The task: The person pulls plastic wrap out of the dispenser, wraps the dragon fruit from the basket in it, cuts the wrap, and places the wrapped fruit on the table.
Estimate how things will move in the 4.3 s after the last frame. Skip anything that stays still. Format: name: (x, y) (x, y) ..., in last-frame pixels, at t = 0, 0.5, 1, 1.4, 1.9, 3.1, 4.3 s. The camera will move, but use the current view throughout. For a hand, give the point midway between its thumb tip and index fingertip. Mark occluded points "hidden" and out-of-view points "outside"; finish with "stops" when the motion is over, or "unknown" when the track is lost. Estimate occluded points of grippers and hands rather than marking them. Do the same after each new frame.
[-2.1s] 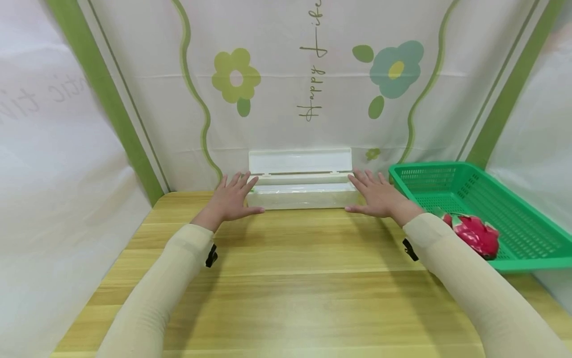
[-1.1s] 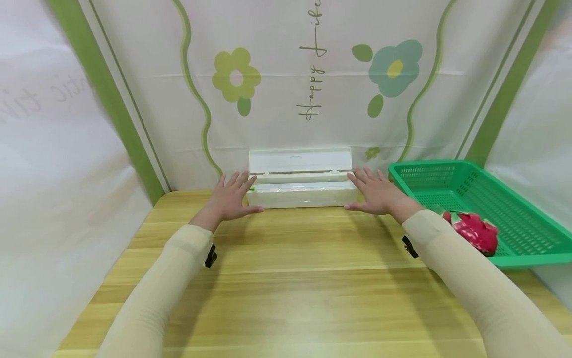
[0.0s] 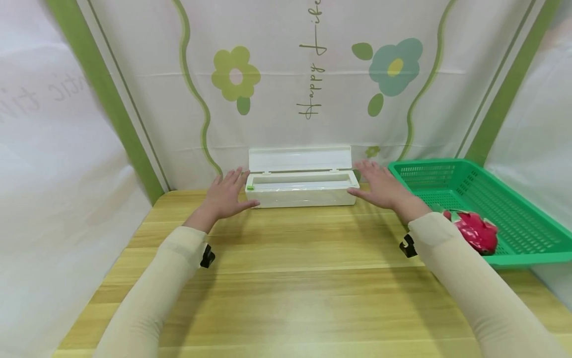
left hand: (253, 187) (251, 185) (246, 190) (248, 195) (255, 201) (260, 201) (262, 200)
right hand: (353, 176) (359, 178) (360, 190) (358, 197) (354, 200) (345, 197) (346, 193)

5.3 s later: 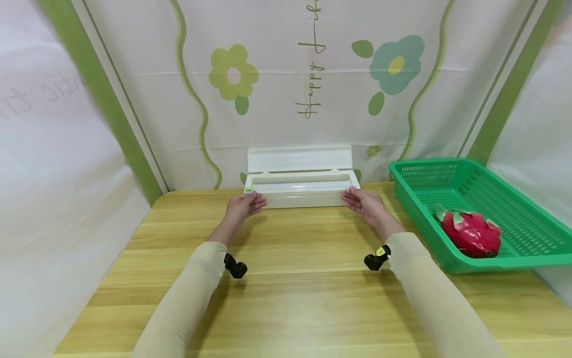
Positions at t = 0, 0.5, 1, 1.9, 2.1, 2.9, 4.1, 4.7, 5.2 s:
clear plastic wrap sheet: (303, 193) (303, 191) (303, 190) (303, 188) (303, 187) (303, 183) (304, 181) (305, 186) (305, 191)
left hand: (258, 194) (258, 193) (256, 191) (253, 188) (252, 187) (249, 183) (236, 181) (232, 190) (232, 202)
right hand: (349, 188) (351, 187) (352, 185) (358, 181) (359, 180) (365, 175) (383, 169) (390, 176) (390, 190)

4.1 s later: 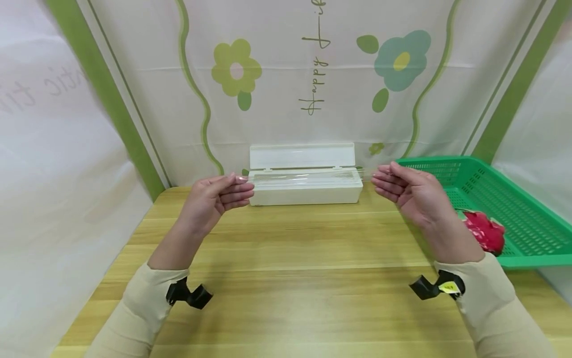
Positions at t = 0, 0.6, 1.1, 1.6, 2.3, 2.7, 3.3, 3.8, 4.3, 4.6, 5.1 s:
clear plastic wrap sheet: (307, 179) (309, 183) (309, 189) (310, 199) (308, 213) (309, 222) (309, 229) (308, 234) (308, 238) stops
left hand: (239, 178) (235, 187) (235, 199) (238, 214) (239, 244) (241, 259) (244, 274) (247, 286) (245, 296) stops
right hand: (388, 167) (395, 175) (395, 189) (394, 205) (390, 232) (388, 250) (381, 275) (379, 285) (379, 290) (378, 292) (376, 288)

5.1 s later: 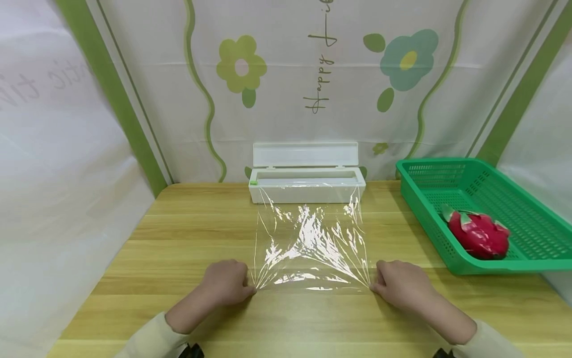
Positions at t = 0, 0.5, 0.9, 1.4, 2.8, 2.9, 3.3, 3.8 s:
left hand: (246, 293) (257, 271) stops
right hand: (378, 289) (369, 270) (366, 269) (367, 266) (396, 231) (400, 227) (433, 206) (459, 203)

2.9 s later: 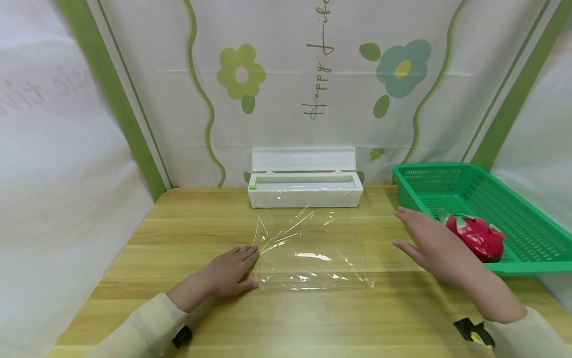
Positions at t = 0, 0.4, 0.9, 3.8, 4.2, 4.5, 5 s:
red dragon fruit: (476, 239) (475, 240) (474, 242) hidden hidden (479, 226) (480, 208)
right hand: (397, 230) (428, 209) (454, 206) unknown

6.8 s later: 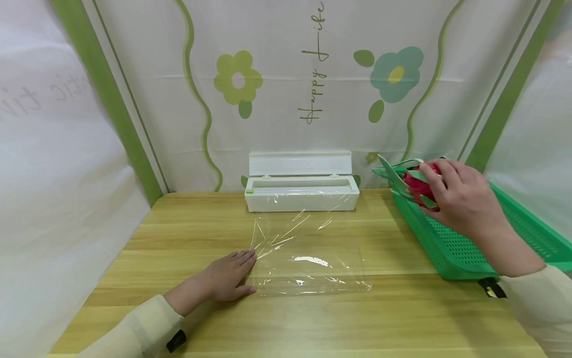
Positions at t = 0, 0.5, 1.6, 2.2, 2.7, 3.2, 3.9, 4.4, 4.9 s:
red dragon fruit: (429, 188) (404, 189) (355, 197) (333, 207) (312, 216) (305, 224) stops
right hand: (426, 184) (402, 190) (350, 203) (326, 210) (304, 218) (298, 225) (295, 231) stops

